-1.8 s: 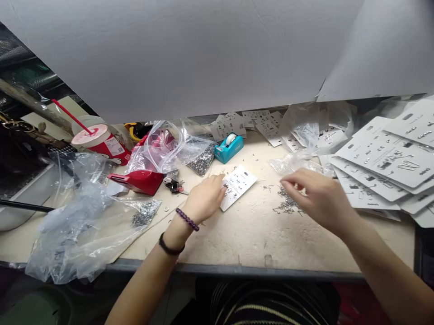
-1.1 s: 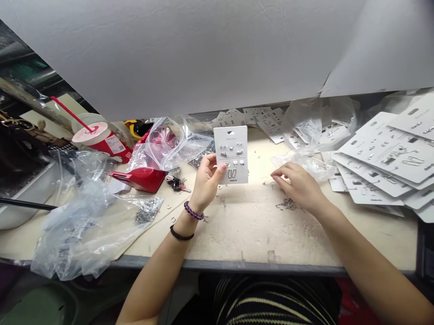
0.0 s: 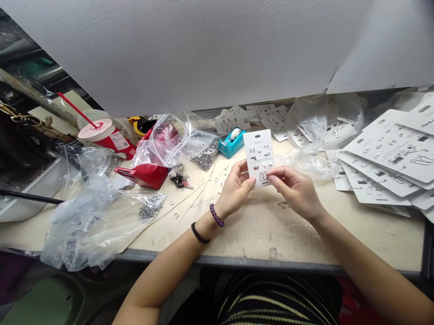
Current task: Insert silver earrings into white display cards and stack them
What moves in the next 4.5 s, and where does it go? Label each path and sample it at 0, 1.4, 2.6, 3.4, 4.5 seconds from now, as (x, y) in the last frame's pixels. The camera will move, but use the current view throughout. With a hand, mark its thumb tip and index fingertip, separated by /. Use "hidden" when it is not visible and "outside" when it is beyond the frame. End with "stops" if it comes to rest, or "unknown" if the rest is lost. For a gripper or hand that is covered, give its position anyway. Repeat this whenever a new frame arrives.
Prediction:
white earring display card: (259, 158) (270, 158) (247, 150) (254, 156) (265, 160)
left hand: (260, 177)/(253, 160) (261, 181)/(257, 161) (244, 170)/(236, 153) (249, 173)/(243, 157) (260, 181)/(256, 164)
right hand: (269, 177)/(266, 177) (263, 180)/(263, 176) (264, 203)/(261, 202) (262, 196)/(262, 195) (264, 178)/(262, 181)

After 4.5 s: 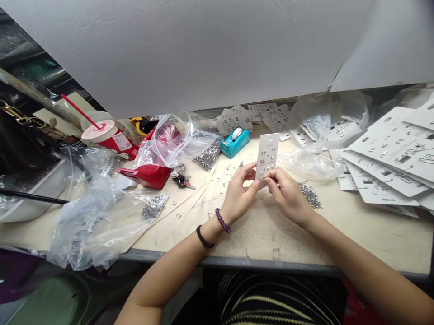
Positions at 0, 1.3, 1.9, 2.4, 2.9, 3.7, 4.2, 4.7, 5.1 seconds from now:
white earring display card: (267, 160) (259, 157) (271, 160) (262, 163) (235, 149) (215, 148) (220, 160) (238, 169) (248, 174)
left hand: (262, 181)/(258, 164) (253, 175)/(248, 159) (265, 182)/(263, 166) (258, 175)/(251, 162) (237, 166)/(234, 159) (223, 164)/(220, 156) (234, 181)/(228, 165) (246, 185)/(242, 174) (249, 188)/(246, 173)
right hand: (266, 178)/(264, 181) (271, 181)/(272, 186) (265, 179)/(266, 181) (279, 169)/(277, 161) (262, 163)/(256, 154) (255, 169)/(254, 172) (250, 172)/(250, 176) (247, 181)/(243, 181) (246, 186)/(245, 188)

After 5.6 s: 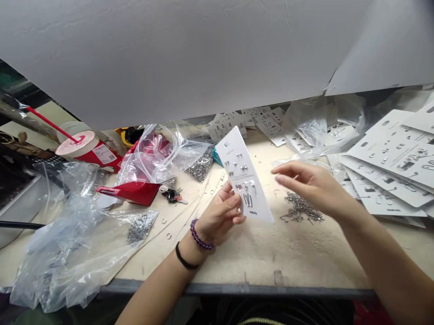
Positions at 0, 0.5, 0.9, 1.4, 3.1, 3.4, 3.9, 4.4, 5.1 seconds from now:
white earring display card: (243, 175) (238, 165) (242, 169) (252, 172) (226, 174) (214, 172) (214, 172) (226, 184) (227, 186)
left hand: (244, 197)/(243, 181) (237, 185)/(236, 174) (241, 186)/(238, 181) (247, 192)/(243, 186) (244, 193)/(240, 182) (234, 186)/(229, 178) (229, 184)/(222, 181) (235, 201)/(235, 196) (242, 205)/(233, 200)
right hand: (273, 180)/(268, 179) (279, 192)/(273, 196) (273, 186)/(273, 187) (264, 188)/(264, 193) (315, 191)/(303, 189) (257, 175)/(254, 179) (251, 178)/(251, 185) (241, 200)/(241, 203) (245, 203)/(236, 203)

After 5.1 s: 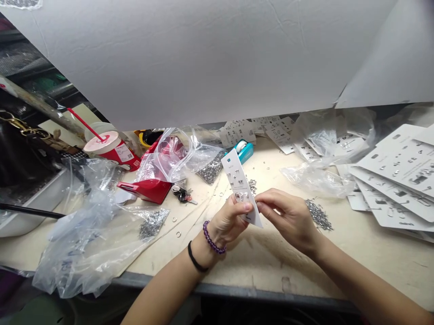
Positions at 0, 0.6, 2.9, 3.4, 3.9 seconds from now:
white earring display card: (241, 187) (246, 186) (240, 178) stops
left hand: (257, 205)/(246, 201) (259, 205)/(252, 199) (239, 182)/(238, 173) (241, 183)/(239, 173) (242, 184)/(241, 173)

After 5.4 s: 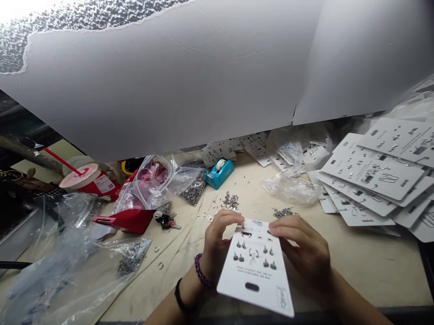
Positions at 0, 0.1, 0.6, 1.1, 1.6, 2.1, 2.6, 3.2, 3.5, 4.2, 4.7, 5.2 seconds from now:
white earring display card: (256, 260) (257, 260) (249, 233) (230, 194) (238, 194) (239, 202) (247, 207) (249, 209) (248, 209) (249, 211) (261, 206) (259, 236)
left hand: (249, 239)/(243, 224) (252, 242)/(246, 228) (244, 237)/(247, 234) (243, 208)/(243, 204) (252, 209)/(250, 199) (252, 212)/(252, 203) (255, 218)/(256, 215) (260, 222)/(256, 218) (259, 221)/(256, 218) (257, 219)/(255, 218) (258, 215)/(259, 214) (248, 206)/(248, 192)
right hand: (275, 236)/(271, 236) (277, 238)/(273, 237) (296, 182)/(290, 186) (285, 184)/(289, 187) (290, 180)/(294, 190) (278, 194)/(279, 203) (264, 219)/(257, 220) (264, 224)/(258, 227) (264, 225)/(259, 227) (263, 222)/(257, 225) (264, 220)/(262, 226) (266, 217)/(266, 225)

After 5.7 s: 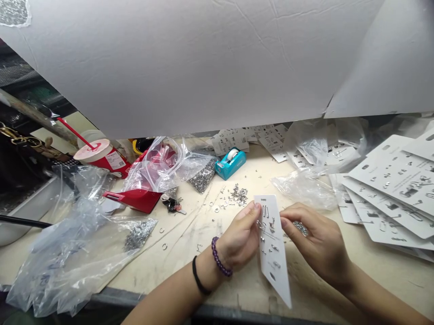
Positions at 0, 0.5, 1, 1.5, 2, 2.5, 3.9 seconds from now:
white earring display card: (273, 247) (280, 247) (255, 246) (266, 258) (266, 258) (270, 259) (271, 261)
left hand: (264, 204)/(269, 209) (268, 209)/(273, 214) (268, 217)/(271, 212) (270, 223)/(270, 225) (270, 223)/(269, 224) (270, 223)/(270, 226) (272, 223)/(268, 221)
right hand: (282, 219)/(276, 222) (284, 218)/(278, 221) (291, 214)/(291, 232) (278, 229)/(274, 228) stops

